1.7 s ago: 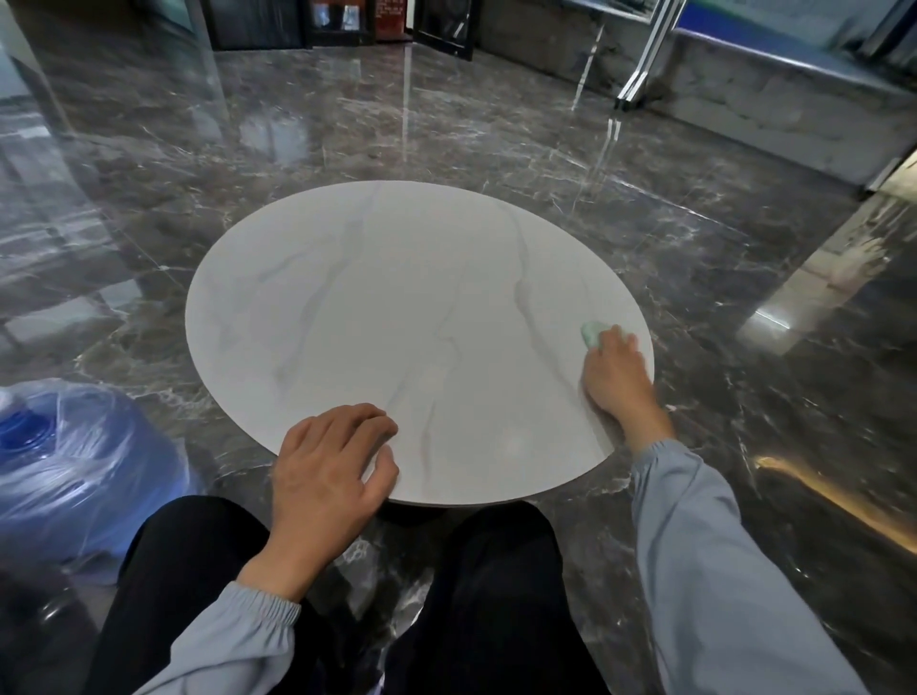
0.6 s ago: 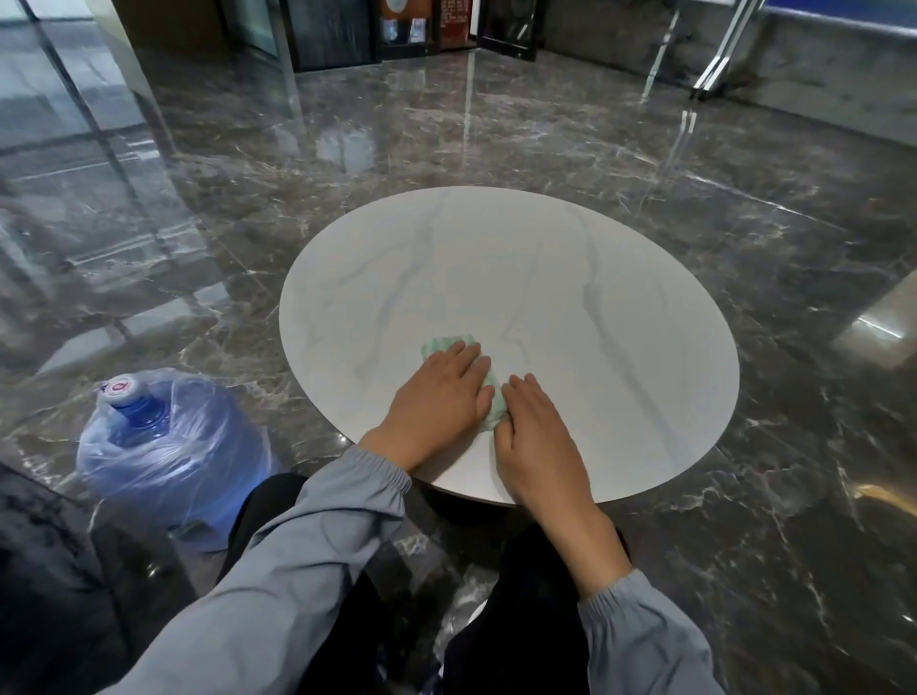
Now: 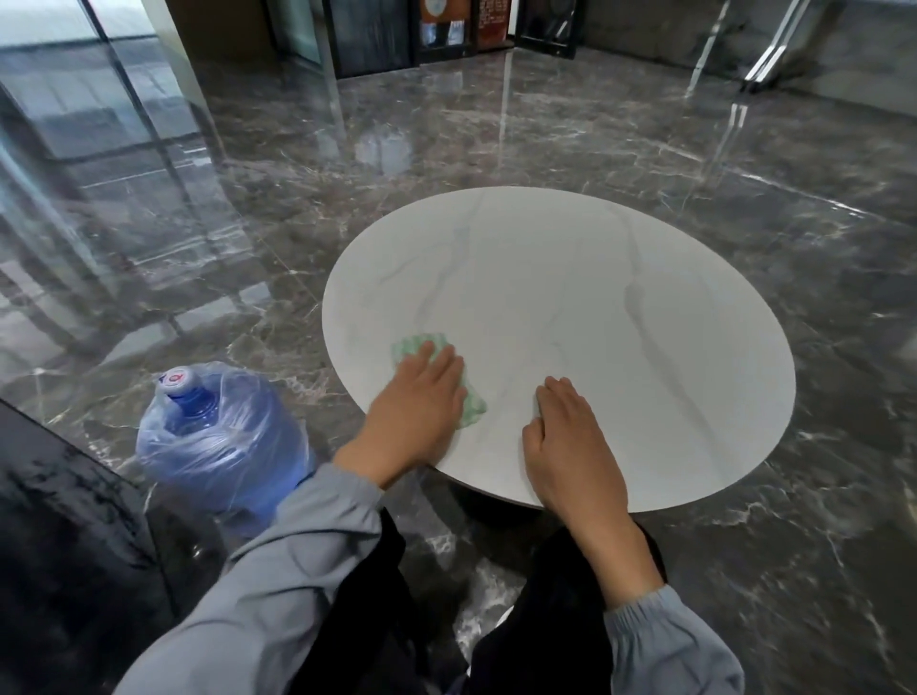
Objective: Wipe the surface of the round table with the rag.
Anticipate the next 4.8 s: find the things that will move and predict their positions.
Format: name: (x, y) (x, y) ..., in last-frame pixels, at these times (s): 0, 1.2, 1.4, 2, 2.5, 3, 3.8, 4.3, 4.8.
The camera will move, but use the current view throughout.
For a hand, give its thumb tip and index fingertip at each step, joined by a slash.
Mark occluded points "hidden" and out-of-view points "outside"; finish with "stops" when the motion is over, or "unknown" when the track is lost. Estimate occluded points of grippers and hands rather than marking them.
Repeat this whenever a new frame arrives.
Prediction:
small green and white rag: (434, 374) (363, 321) (412, 346) (492, 358) (462, 324) (387, 293) (484, 321) (532, 358) (507, 333)
left hand: (460, 391)/(450, 373) (379, 324)/(371, 313) (430, 356)/(427, 333) (506, 373)/(507, 337) (482, 334)/(477, 307) (403, 291)/(392, 275) (499, 331)/(498, 302) (545, 388)/(519, 337) (479, 390)/(474, 371)
right hand: (544, 420)/(545, 384) (547, 426)/(544, 416) (544, 425)/(542, 408) (542, 420)/(542, 398) (542, 424)/(543, 394) (546, 425)/(546, 416) (543, 420)/(545, 393) (552, 384)/(550, 345) (507, 349)/(511, 316)

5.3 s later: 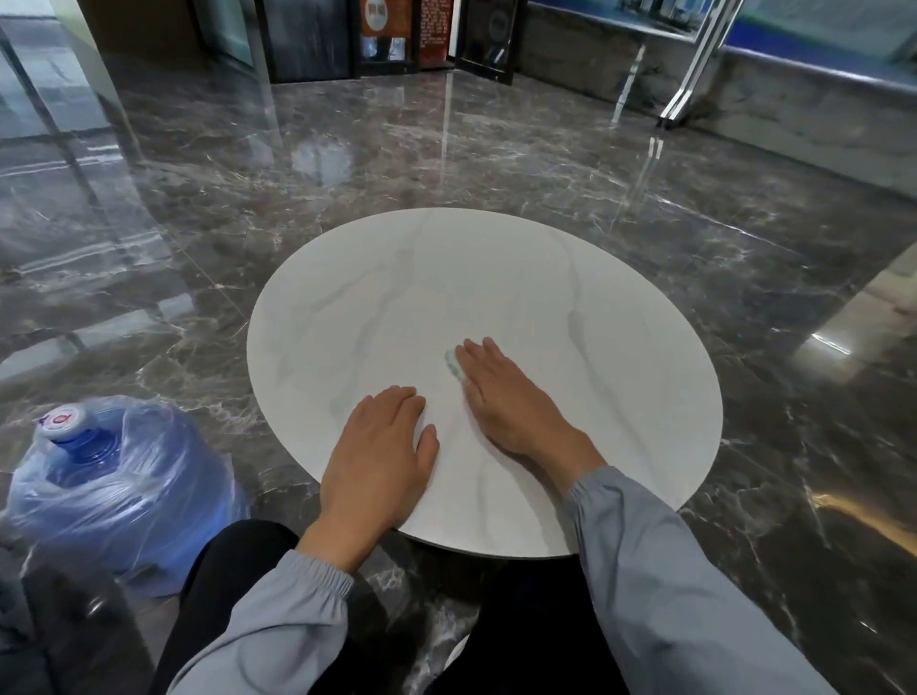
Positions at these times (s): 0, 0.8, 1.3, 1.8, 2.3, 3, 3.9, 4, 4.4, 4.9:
small green and white rag: (458, 363) (644, 368) (653, 367) (670, 375) (687, 383) (563, 444) (638, 429) (671, 414) (659, 416) (644, 418)
right hand: (475, 375)/(465, 342) (651, 380)/(645, 366) (672, 388)/(663, 365) (517, 412)/(509, 376) (696, 394)/(692, 372) (582, 464)/(570, 421) (654, 446)/(643, 412) (681, 432)/(668, 413) (469, 501)/(476, 442) (654, 437)/(647, 405)

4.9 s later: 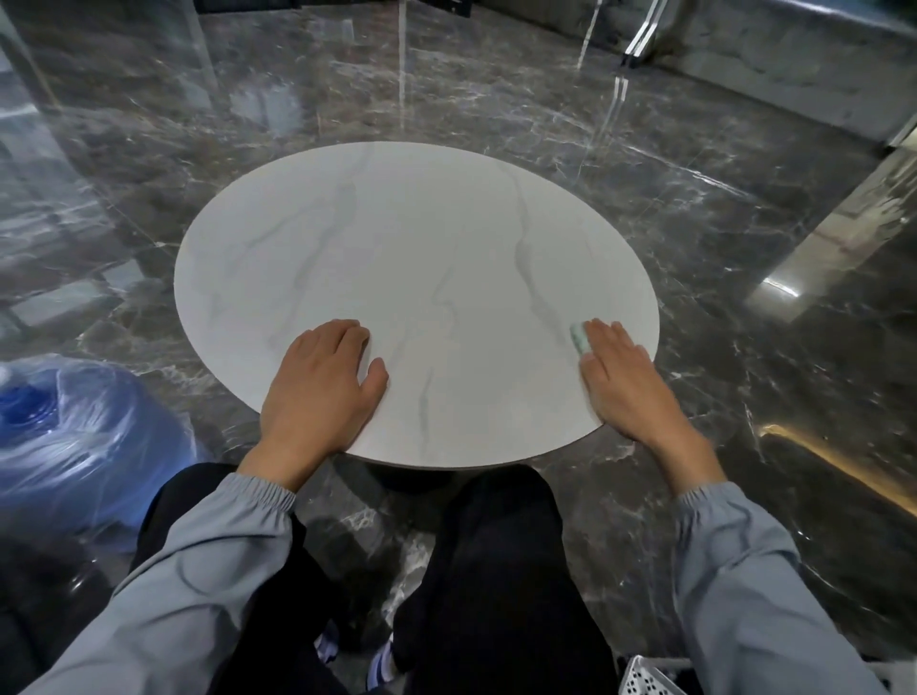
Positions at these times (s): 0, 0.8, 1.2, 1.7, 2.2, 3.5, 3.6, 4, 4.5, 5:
small green and white rag: (583, 338) (609, 338) (616, 325) (624, 309) (393, 401) (449, 352) (522, 309) (633, 281) (527, 296) (392, 314)
left hand: (372, 365)/(356, 344) (371, 364)/(356, 343) (372, 361)/(357, 340) (374, 363)/(359, 340) (369, 356)/(358, 336) (357, 353)/(358, 336) (358, 354)/(358, 337) (359, 352)/(359, 336) (305, 324)/(319, 304) (270, 321)/(295, 303)
right hand: (591, 354)/(587, 327) (614, 357)/(608, 341) (397, 429)/(396, 376) (629, 323)/(626, 318) (410, 429)/(394, 379) (467, 367)/(452, 328) (536, 326)/(529, 300) (634, 292)/(636, 293) (349, 397)/(335, 351) (403, 330)/(398, 296)

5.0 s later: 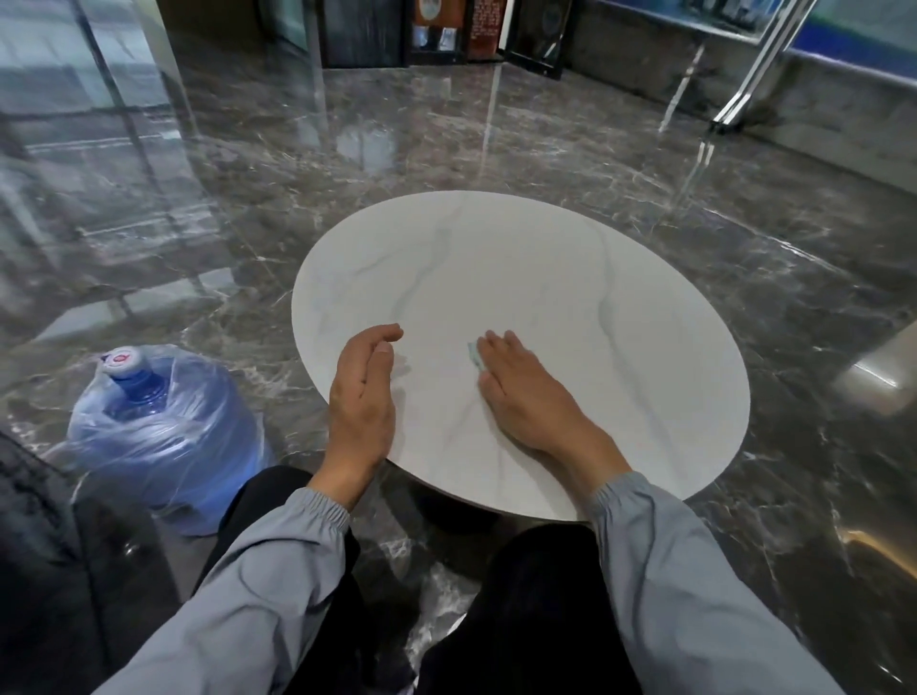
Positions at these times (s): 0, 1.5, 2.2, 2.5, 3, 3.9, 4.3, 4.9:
small green and white rag: (479, 354) (408, 346) (373, 322) (392, 338) (396, 341) (443, 341) (463, 341) (472, 337)
left hand: (378, 347)/(400, 333) (429, 391)/(426, 359) (382, 361)/(389, 332) (396, 380)/(406, 353) (390, 374)/(404, 346) (345, 289)/(349, 277) (457, 372)/(474, 343) (465, 373)/(484, 340)
right hand: (489, 371)/(486, 338) (480, 422)/(480, 407) (481, 425)/(480, 410) (483, 423)/(482, 410) (482, 425)/(481, 409) (478, 425)/(478, 409) (480, 424)/(483, 424) (484, 428)/(486, 410)

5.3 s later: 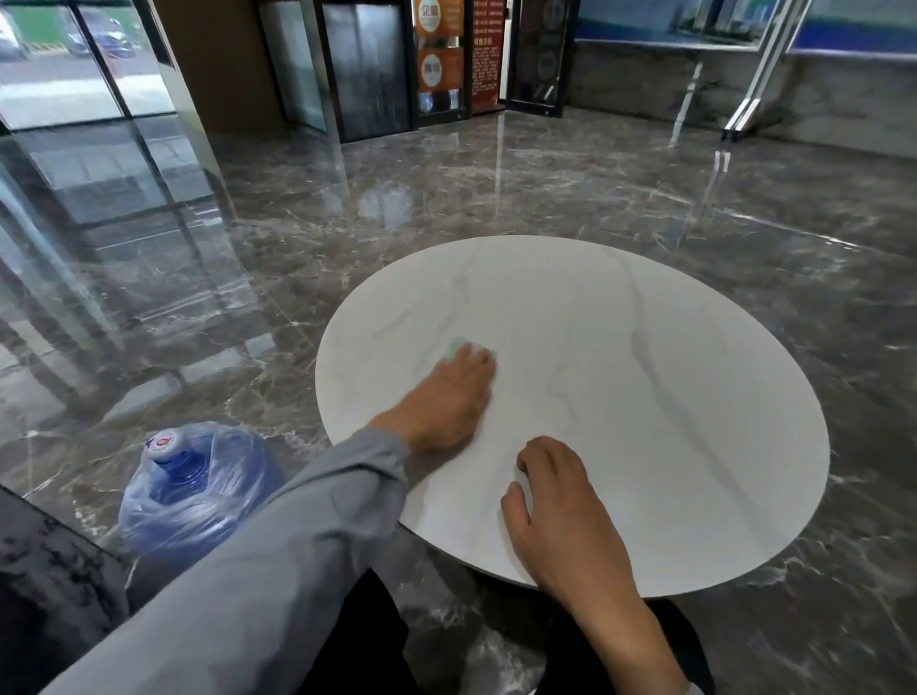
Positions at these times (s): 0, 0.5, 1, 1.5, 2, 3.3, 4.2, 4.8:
small green and white rag: (464, 353) (415, 350) (368, 347) (358, 349) (390, 387) (499, 476) (499, 470) hidden
left hand: (489, 388)/(487, 372) (368, 353)/(370, 334) (376, 374)/(379, 352) (365, 380)/(370, 353) (408, 429)/(409, 391) (505, 515)/(510, 449) (432, 472)/(442, 455) (493, 470)/(489, 462)
right hand: (523, 489)/(525, 480) (522, 492)/(521, 482) (522, 487)/(522, 477) (522, 488)/(522, 474) (521, 488)/(521, 471) (542, 470)/(527, 450) (468, 533)/(481, 469) (544, 506)/(546, 444)

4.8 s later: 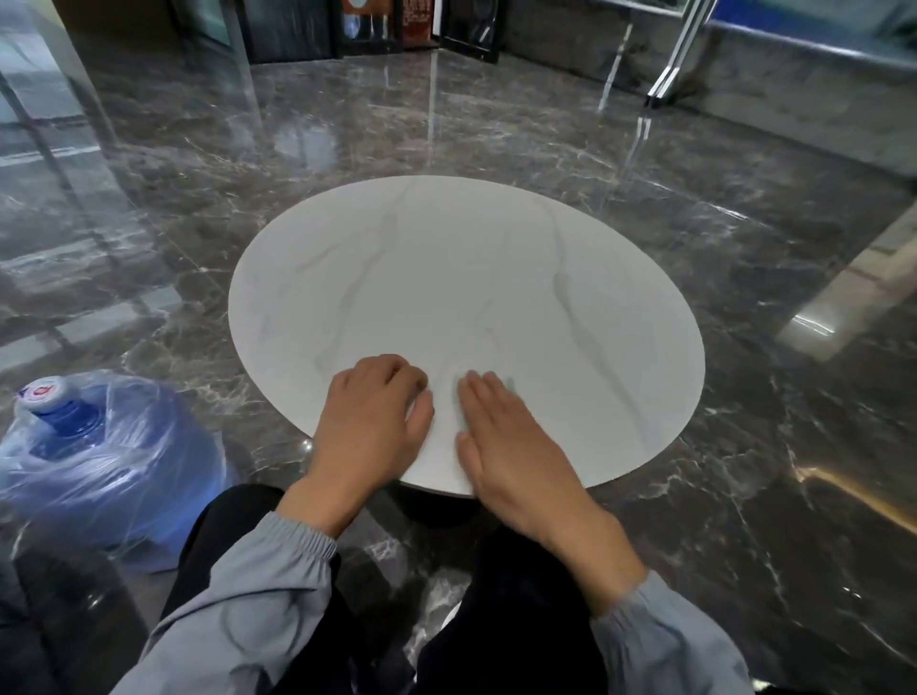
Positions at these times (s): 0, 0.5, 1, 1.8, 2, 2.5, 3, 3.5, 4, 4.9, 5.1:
small green and white rag: hidden hidden hidden hidden (463, 302) (364, 303) (373, 319) (402, 359) (510, 330) (645, 294) (531, 283)
left hand: (420, 396)/(417, 390) (423, 399)/(416, 387) (423, 397)/(416, 385) (422, 390)/(418, 383) (419, 373)/(413, 376) (411, 369)/(399, 366) (373, 363)/(372, 338) (363, 360)/(371, 345) (382, 363)/(388, 356) (484, 381)/(470, 366) (484, 382)/(470, 365)
right hand: (467, 425)/(470, 370) (532, 372)/(539, 329) (643, 340)/(638, 338) (442, 326)/(436, 294) (486, 317)/(479, 286) (384, 317)/(369, 288) (394, 342)/(375, 306) (431, 380)/(406, 337) (426, 418)/(399, 370) (655, 299)/(651, 293) (543, 300)/(539, 283)

